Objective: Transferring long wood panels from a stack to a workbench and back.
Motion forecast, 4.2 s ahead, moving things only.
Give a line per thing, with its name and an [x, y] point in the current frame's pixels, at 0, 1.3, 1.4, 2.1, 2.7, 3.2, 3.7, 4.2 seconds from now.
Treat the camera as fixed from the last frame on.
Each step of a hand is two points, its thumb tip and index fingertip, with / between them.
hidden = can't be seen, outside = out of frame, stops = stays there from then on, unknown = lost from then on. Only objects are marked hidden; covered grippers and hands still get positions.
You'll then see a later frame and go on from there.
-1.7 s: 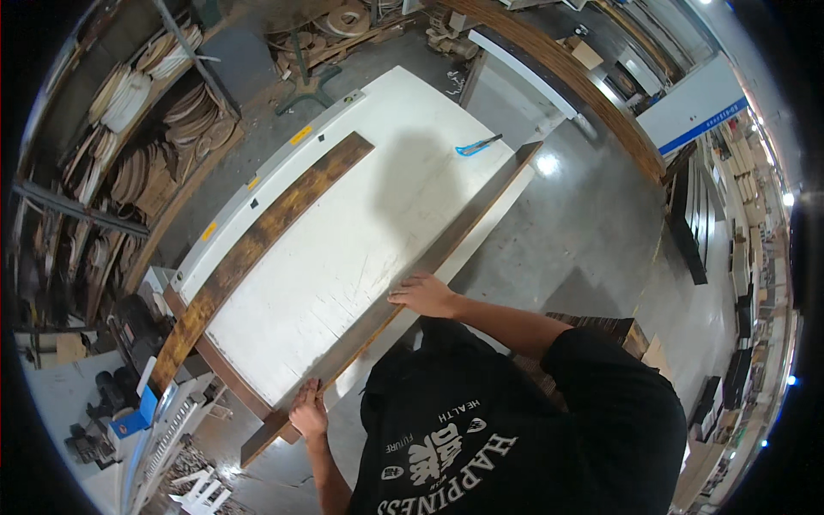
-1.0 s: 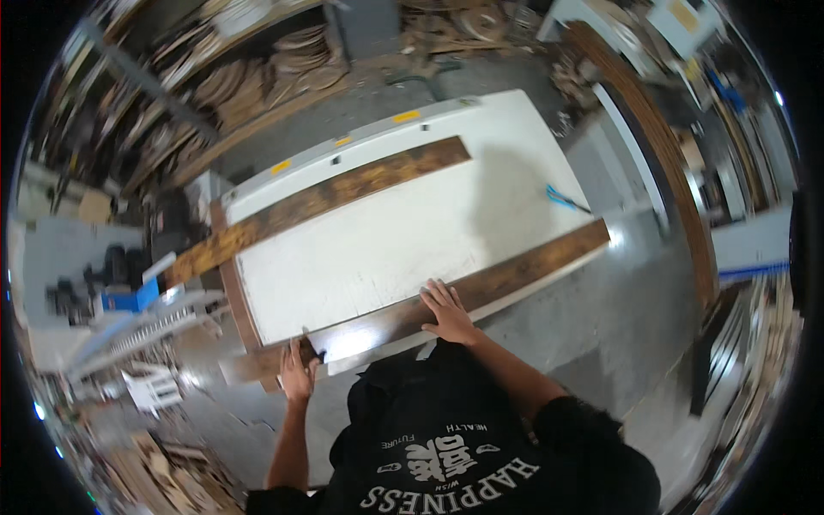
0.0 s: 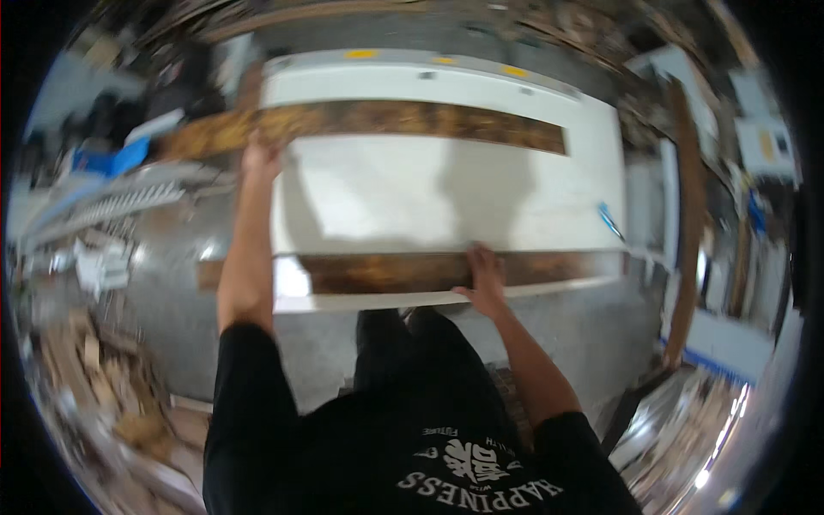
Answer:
mottled golden-brown wood panel: [367, 118] [466, 265] [461, 264] [472, 258] [486, 258] [485, 261] [487, 255] [438, 251]
left hand: [256, 130]/[265, 130] [341, 262]/[362, 253] [340, 271]/[353, 259] [457, 296]/[460, 250] [447, 292]/[457, 248] [446, 291]/[455, 249] [449, 293]/[454, 249] [476, 281]/[471, 254]
right hand: [456, 290]/[472, 251] [619, 266]/[624, 269] [616, 265]/[624, 266] [615, 253]/[616, 256] [615, 282]/[629, 251] [612, 283]/[621, 252] [612, 261]/[615, 258] [610, 250]/[603, 248]

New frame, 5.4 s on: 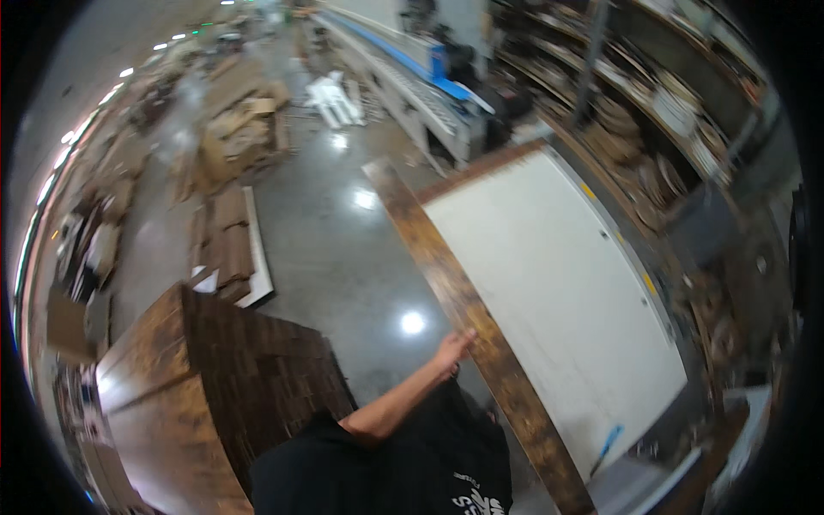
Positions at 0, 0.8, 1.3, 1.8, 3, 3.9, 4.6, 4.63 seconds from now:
mottled golden-brown wood panel: [479, 328] [344, 466] outside outside outside outside outside outside
left hand: [471, 330]/[470, 338] [384, 499]/[399, 488] outside outside outside [202, 510]/[198, 513] [220, 514]/[224, 504] [220, 513]/[223, 501]
right hand: [589, 512]/outside [643, 390]/[649, 385] [618, 389]/[625, 376] [587, 441]/[591, 425] outside/[318, 500] outside/[288, 510] outside outside

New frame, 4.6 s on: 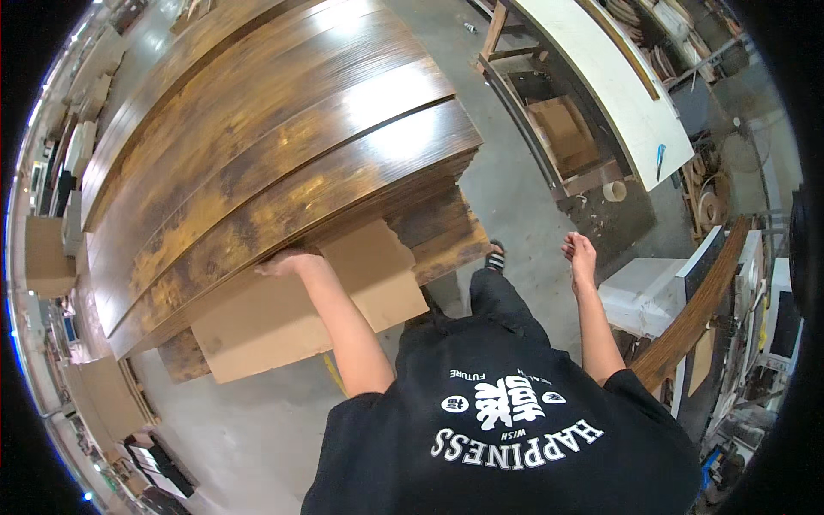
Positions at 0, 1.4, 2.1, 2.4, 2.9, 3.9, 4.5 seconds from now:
left hand: [256, 269]/[259, 256] [478, 192]/[461, 198] [399, 260]/[390, 257] [393, 249]/[385, 238] [376, 285]/[374, 280] [466, 99]/[467, 106] [546, 7]/[554, 13]
right hand: [572, 231]/[564, 232] [608, 211]/[602, 211] [597, 122]/[591, 127] [578, 84]/[571, 89] [595, 80]/[590, 82] [587, 92]/[589, 94] [607, 125]/[607, 133]

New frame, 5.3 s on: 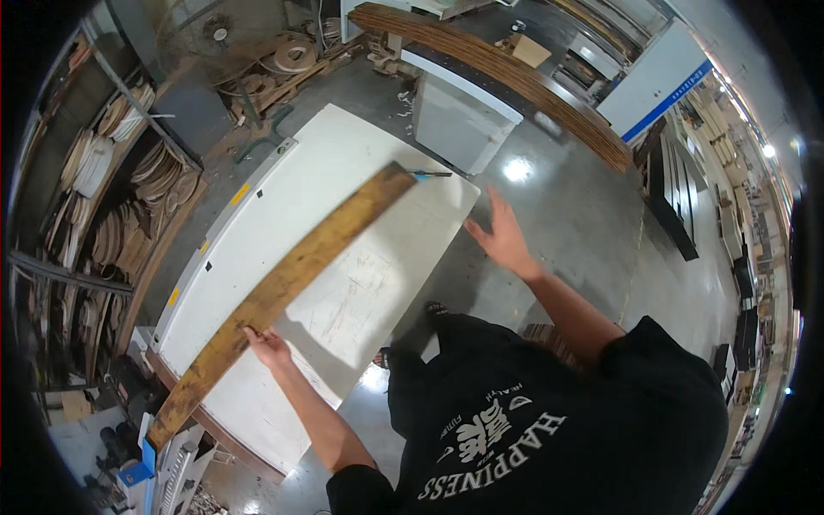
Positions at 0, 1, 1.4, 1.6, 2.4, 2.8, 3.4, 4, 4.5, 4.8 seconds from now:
mottled golden-brown wood panel: [283, 281] [403, 283] [354, 323] [347, 330] [332, 360] [318, 383] [308, 402] [304, 399] [323, 383] [332, 375]
brown wood panel: hidden hidden [166, 400] [166, 400] [166, 400] [166, 400] [166, 400] [166, 400] [166, 400] [202, 314]
left hand: [244, 329]/[250, 323] [329, 382]/[330, 342] [328, 351]/[332, 365] [347, 340]/[309, 356] [357, 337]/[344, 339] [326, 375]/[306, 375] [333, 381]/[323, 384] [330, 378]/[317, 381] [231, 344]/[220, 347] [192, 335]/[184, 342]
right hand: [472, 226]/[496, 189] [468, 178]/[472, 174] [460, 168]/[458, 168] [466, 169]/[459, 170] [390, 302]/[374, 284] [381, 307]/[375, 294] [389, 306]/[382, 299] [387, 306]/[381, 296] [389, 309]/[384, 302] [389, 317]/[383, 312]

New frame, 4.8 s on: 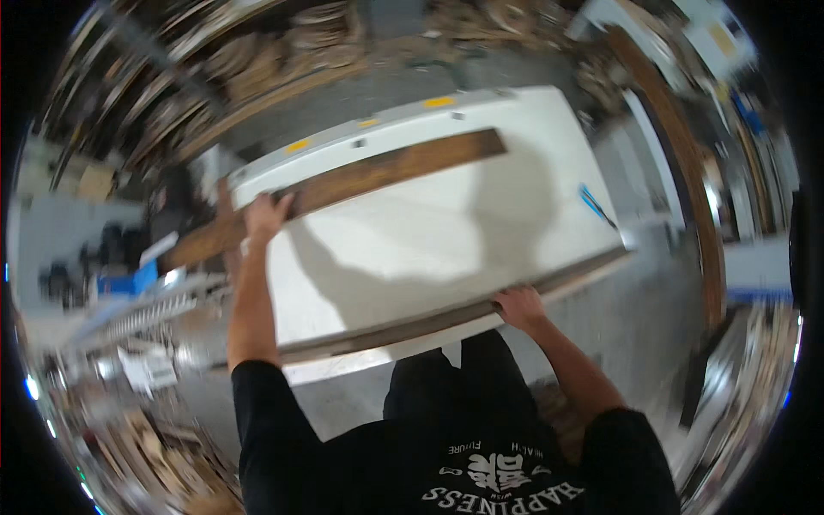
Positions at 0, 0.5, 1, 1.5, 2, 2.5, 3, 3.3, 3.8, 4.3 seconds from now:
mottled golden-brown wood panel: [418, 326] [477, 306] [502, 303] [516, 294] [515, 297] [482, 303] [489, 307] hidden hidden hidden
brown wood panel: [328, 188] [382, 205] [475, 260] [514, 288] [509, 292] [495, 264] [516, 271] [495, 303] [472, 302] [485, 301]
left hand: [292, 197]/[274, 198] [303, 210]/[284, 214] [403, 249]/[382, 248] [452, 292]/[434, 294] [444, 292]/[435, 290] [415, 271]/[408, 268] [392, 276]/[385, 280] [425, 295]/[416, 295] [417, 334]/[410, 286] [421, 340]/[419, 294]
right hand: [500, 308]/[496, 299] [491, 302]/[488, 299] [491, 297]/[481, 272] [493, 296]/[481, 275] [495, 296]/[484, 275] [480, 309]/[487, 298] [518, 303]/[530, 294] [566, 305]/[568, 312] [533, 306]/[558, 290] [554, 272]/[580, 260]

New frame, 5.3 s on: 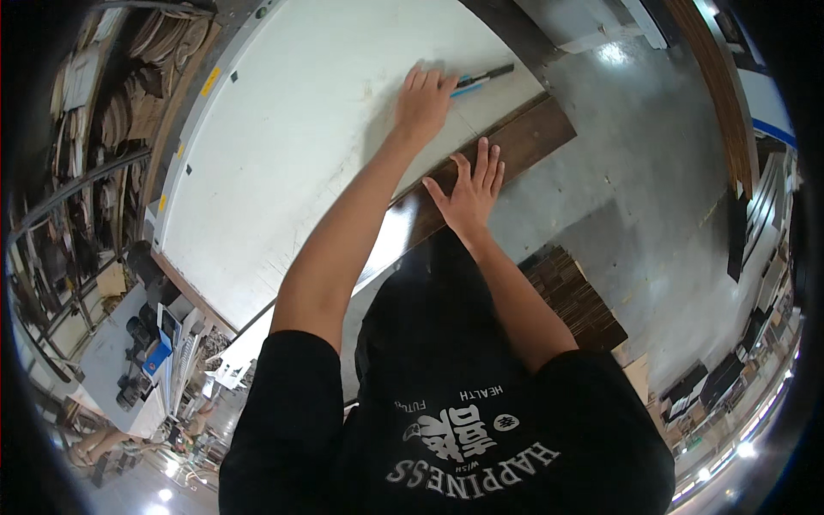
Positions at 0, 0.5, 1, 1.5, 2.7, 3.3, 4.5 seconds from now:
brown wood panel: [412, 219] [340, 271] [290, 321] [262, 342] [248, 364] [277, 345] [282, 338]
blue utility knife: [472, 82] [256, 330] [311, 449] [289, 463] [214, 379] [211, 379] [215, 392]
left hand: [450, 100]/[451, 74] [296, 307]/[298, 299] [332, 412]/[333, 400] [308, 437]/[304, 426] [238, 356]/[237, 347] [232, 355]/[234, 347] [233, 366]/[236, 362]
right hand: [428, 178]/[456, 154] [439, 172]/[467, 144] [324, 312]/[284, 293] [270, 359]/[240, 347] [260, 367]/[237, 357] [257, 363]/[271, 356] [256, 361]/[273, 353]

